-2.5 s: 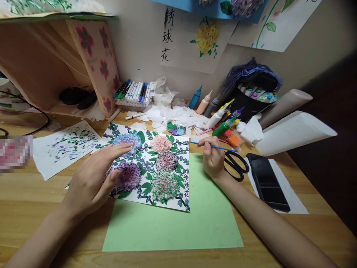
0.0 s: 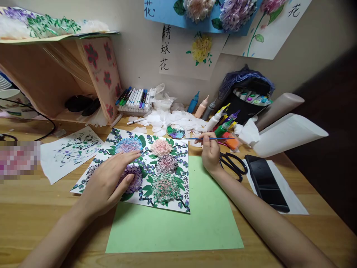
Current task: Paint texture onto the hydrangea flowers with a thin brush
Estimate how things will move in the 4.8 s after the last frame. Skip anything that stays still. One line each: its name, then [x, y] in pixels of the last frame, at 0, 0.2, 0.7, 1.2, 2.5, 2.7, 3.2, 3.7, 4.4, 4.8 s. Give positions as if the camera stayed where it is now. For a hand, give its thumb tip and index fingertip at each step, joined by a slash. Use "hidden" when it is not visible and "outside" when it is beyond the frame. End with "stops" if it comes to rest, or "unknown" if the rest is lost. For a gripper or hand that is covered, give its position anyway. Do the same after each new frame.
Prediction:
thin blue paintbrush: [210, 138] [212, 141] [211, 143] [211, 145] [201, 143] [199, 140] [197, 141] [197, 141] [200, 140] [202, 141]
right hand: [206, 137]/[198, 139] [209, 139]/[202, 144] [206, 141]/[200, 146] [205, 142]/[199, 147] [195, 141]/[189, 141] [192, 138]/[186, 139] [189, 139]/[184, 140] [190, 140]/[183, 140] [193, 139]/[187, 139] [196, 139]/[190, 139]

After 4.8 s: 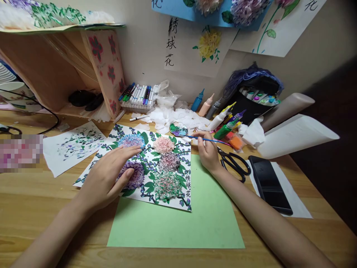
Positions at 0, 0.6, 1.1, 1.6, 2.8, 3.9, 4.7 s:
thin blue paintbrush: [206, 139] [214, 152] [213, 154] [214, 153] [209, 155] [216, 156] [215, 154]
right hand: [200, 137]/[194, 137] [206, 151]/[204, 150] [202, 153]/[200, 152] [204, 152]/[201, 151] [201, 155]/[198, 154] [208, 154]/[202, 155] [208, 153]/[201, 155]

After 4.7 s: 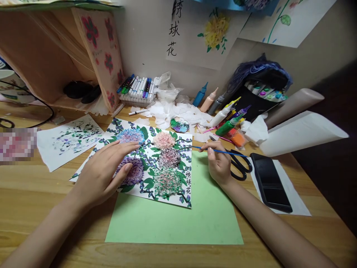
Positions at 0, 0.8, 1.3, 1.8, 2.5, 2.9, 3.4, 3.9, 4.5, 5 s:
thin blue paintbrush: [218, 151] [208, 134] [201, 131] [209, 131] [170, 125] [170, 126] [170, 124] [168, 126] [180, 114] [185, 114]
left hand: [129, 165]/[140, 146] [129, 164]/[138, 147] [129, 162]/[139, 149] [108, 147]/[117, 138] [104, 146]/[112, 139] [105, 145]/[112, 139] stops
right hand: [210, 149]/[203, 151] [200, 133]/[194, 132] [196, 131]/[191, 131] [201, 128]/[195, 128] [164, 127]/[161, 129] [164, 127]/[161, 130] [164, 126]/[162, 129] [163, 127]/[161, 130] [176, 112]/[173, 119] [182, 112]/[183, 117]

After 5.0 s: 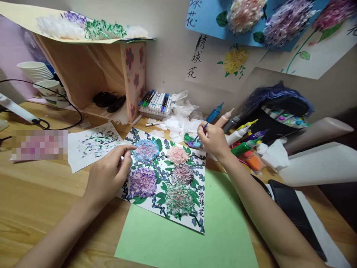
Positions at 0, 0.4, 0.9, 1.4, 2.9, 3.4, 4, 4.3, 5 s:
thin blue paintbrush: [202, 131] [200, 130] [199, 134] [157, 126] [145, 125] [144, 125] [143, 123] [185, 111] [217, 143]
left hand: [130, 154]/[134, 149] [126, 152]/[131, 148] [90, 140]/[104, 138] [93, 142]/[104, 142] [99, 143]/[107, 149] [99, 143]/[107, 149] [100, 143]/[108, 149] [106, 140]/[114, 143] [137, 166]/[145, 163]
right hand: [199, 128]/[200, 134] [198, 130]/[199, 135] [197, 130]/[198, 135] [149, 130]/[148, 134] [139, 129]/[139, 132] [137, 128]/[139, 131] [137, 127]/[139, 130] [180, 110]/[176, 119] [212, 141]/[205, 145]

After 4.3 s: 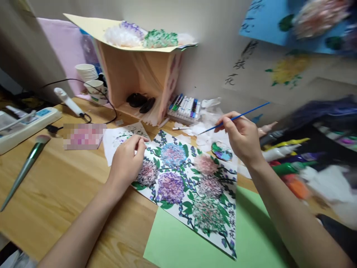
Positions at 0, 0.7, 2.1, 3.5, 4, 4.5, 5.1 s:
thin blue paintbrush: [230, 120] [259, 159] [255, 161] [259, 157] [198, 137] [181, 137] [181, 137]
left hand: [145, 140]/[149, 143] [173, 170]/[180, 168] [173, 168]/[180, 166] [167, 162]/[174, 161] [134, 135]/[143, 139] stops
right hand: [224, 119]/[217, 127] [253, 156]/[241, 158] [251, 157]/[238, 160] [258, 155]/[244, 156] [192, 138]/[185, 139] [175, 139]/[170, 141] [175, 137]/[170, 141]

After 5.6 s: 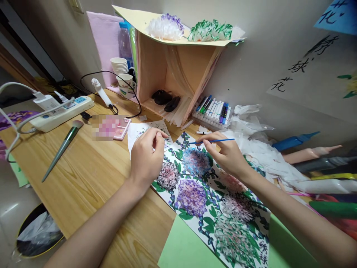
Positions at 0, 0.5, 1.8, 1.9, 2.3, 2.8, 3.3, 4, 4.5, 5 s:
thin blue paintbrush: [210, 141] [210, 140] [213, 141] [212, 142] [212, 142] [213, 140] [336, 180] [306, 178] [278, 164] [196, 152]
left hand: [160, 133]/[167, 139] [158, 132]/[166, 138] [158, 132]/[166, 137] [158, 132]/[166, 137] [158, 132]/[166, 138] [161, 134]/[168, 140] [190, 159]/[193, 161] [186, 152]/[189, 154] [157, 132]/[164, 136] [158, 142]/[163, 148]
right hand: [205, 142]/[198, 144] [204, 141]/[197, 141] [208, 142]/[202, 143] [207, 143]/[201, 144] [207, 142]/[202, 143] [212, 140]/[205, 140] [336, 174]/[303, 175] [302, 172]/[281, 175] [273, 162]/[254, 160] [193, 151]/[186, 152]

